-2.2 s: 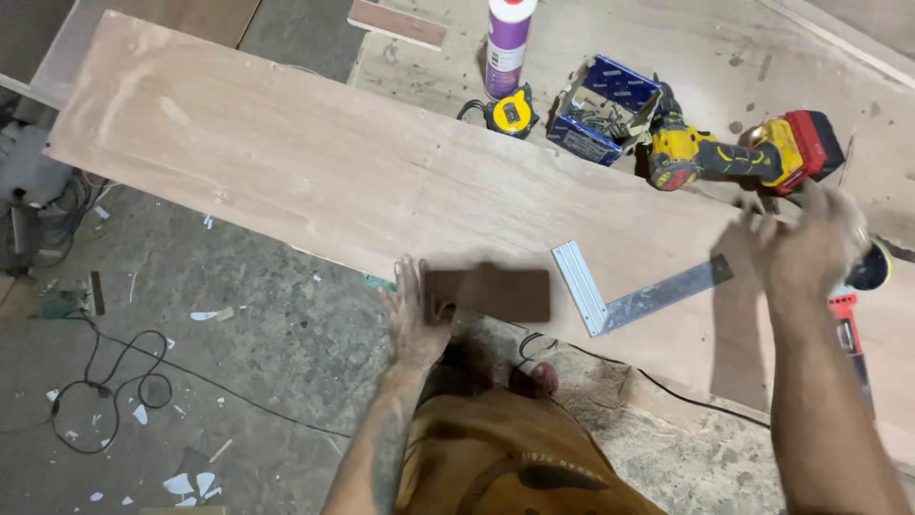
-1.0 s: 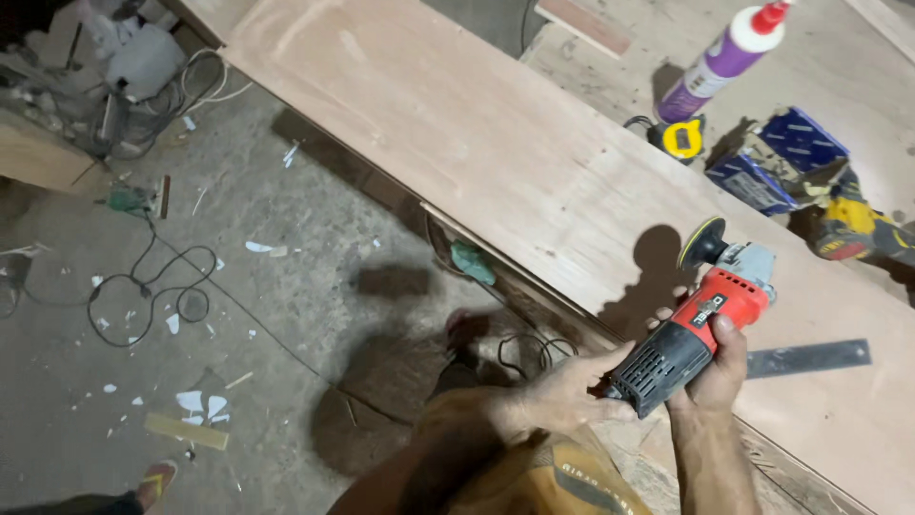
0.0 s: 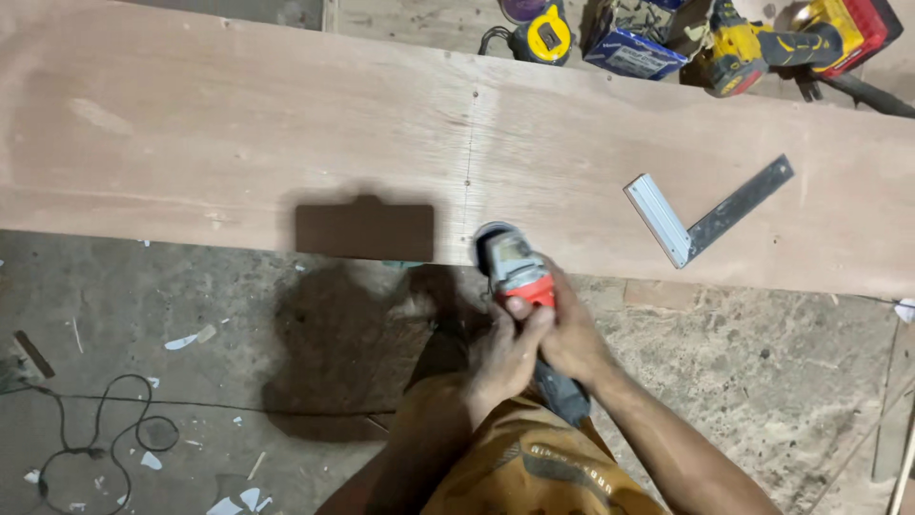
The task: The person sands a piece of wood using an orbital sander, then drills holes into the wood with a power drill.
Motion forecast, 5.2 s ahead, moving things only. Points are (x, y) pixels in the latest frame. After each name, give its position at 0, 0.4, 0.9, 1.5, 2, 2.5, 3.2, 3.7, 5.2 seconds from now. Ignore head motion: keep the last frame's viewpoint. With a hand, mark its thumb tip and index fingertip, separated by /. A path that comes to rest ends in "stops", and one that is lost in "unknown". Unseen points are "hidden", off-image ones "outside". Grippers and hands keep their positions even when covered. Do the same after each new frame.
red and black angle grinder with sanding disc: (532, 303) (470, 305) (690, 326) outside outside (900, 203) (903, 215) stops
yellow and black cordless drill with red battery: (783, 46) (783, 46) (783, 46) (783, 46) (783, 46) (783, 46) (835, 2) outside outside
left hand: (554, 297)/(501, 299) (529, 294)/(494, 293) (656, 430)/(654, 321) (863, 440)/(857, 375) (838, 307)/(853, 245) (850, 245)/(856, 186) (831, 34)/outside outside outside
right hand: (501, 299)/(526, 256) (494, 298)/(507, 254) (673, 317)/(715, 276) outside/(897, 347) (884, 244)/(868, 248) (846, 224)/(829, 225) outside outside outside

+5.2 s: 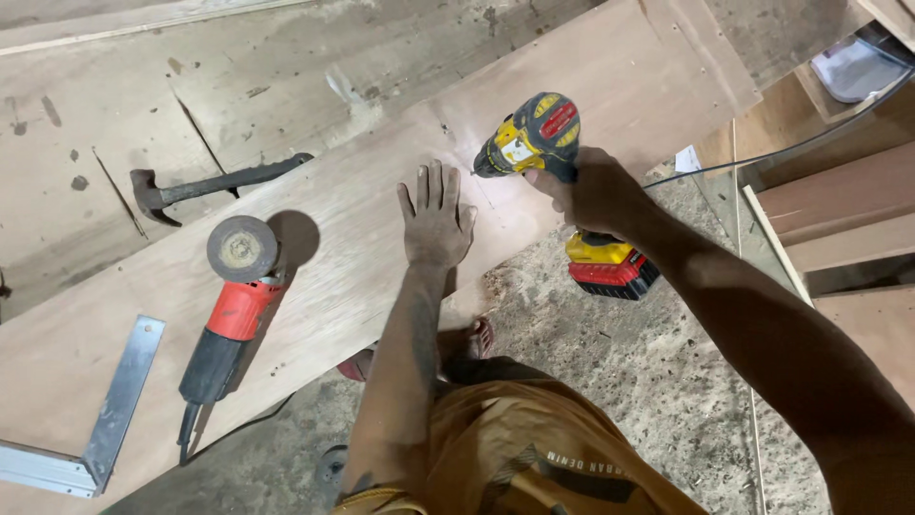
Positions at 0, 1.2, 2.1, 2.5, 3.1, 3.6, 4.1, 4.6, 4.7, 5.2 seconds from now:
yellow and black cordless drill with red battery: (569, 186) (566, 165) (548, 154) (544, 147) (559, 146) (571, 148) (564, 148) (554, 151) (552, 149) (543, 139)
left hand: (475, 209)/(455, 169) (477, 187)/(465, 162) (470, 181)/(472, 173) (465, 184)/(470, 181) (467, 185)/(472, 180) (468, 186)/(474, 176) (459, 163)/(467, 160) (525, 83)/(526, 69) (520, 85)/(523, 72) (507, 91)/(509, 72)
right hand: (530, 172)/(556, 183) (512, 168)/(542, 147) (496, 143)/(513, 137) (513, 152)/(528, 149) (524, 151)/(532, 151) (539, 154)/(544, 159) (535, 152)/(537, 150) (530, 159)/(537, 153) (528, 163)/(535, 155) (517, 161)/(522, 162)

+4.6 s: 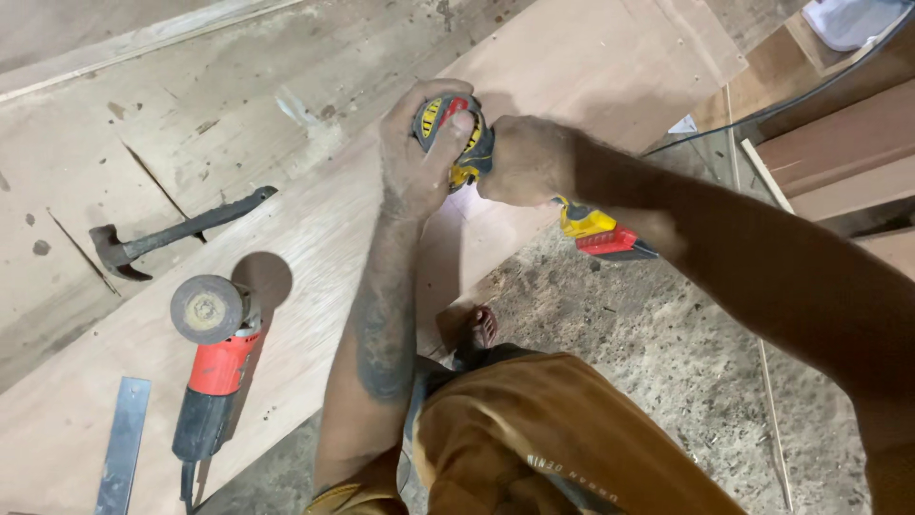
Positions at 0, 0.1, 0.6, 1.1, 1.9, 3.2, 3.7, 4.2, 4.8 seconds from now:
red and black angle grinder with sanding disc: (216, 369) (216, 369) (216, 369) (216, 369) (216, 369) (222, 362) (202, 381) (220, 362) (355, 308)
yellow and black cordless drill with red battery: (515, 175) (513, 174) (502, 174) (495, 180) (622, 304) (293, 118) stops
left hand: (468, 116)/(471, 95) (462, 119)/(468, 98) (451, 124)/(455, 96) (425, 136)/(439, 104) (450, 256)/(418, 225) (261, 399)/(197, 373) (261, 409)/(163, 407) (275, 403)/(181, 391) (417, 356)/(413, 336)
right hand: (493, 180)/(503, 169) (491, 185)/(501, 171) (477, 188)/(486, 183) (464, 197)/(483, 191) (594, 317)/(593, 299) (339, 245)/(328, 231) (351, 324)/(345, 320) (336, 296)/(331, 284) (362, 303)/(365, 243)

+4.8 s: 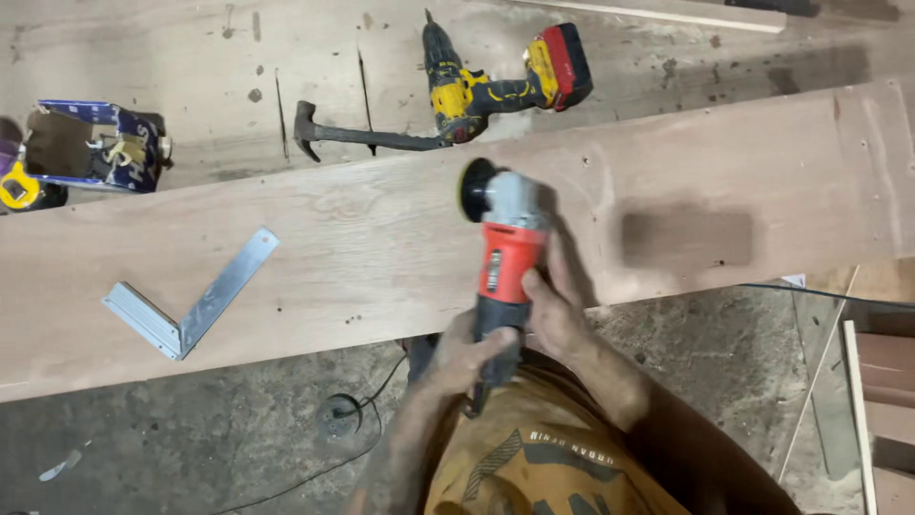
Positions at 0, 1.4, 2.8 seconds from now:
red and black angle grinder with sanding disc: (506, 269) (655, 276) (686, 335)
left hand: (525, 336)/(520, 320) (501, 259)/(468, 226) (506, 266)/(475, 232)
right hand: (513, 268)/(534, 222) (600, 266)/(632, 230) (626, 323)/(670, 276)

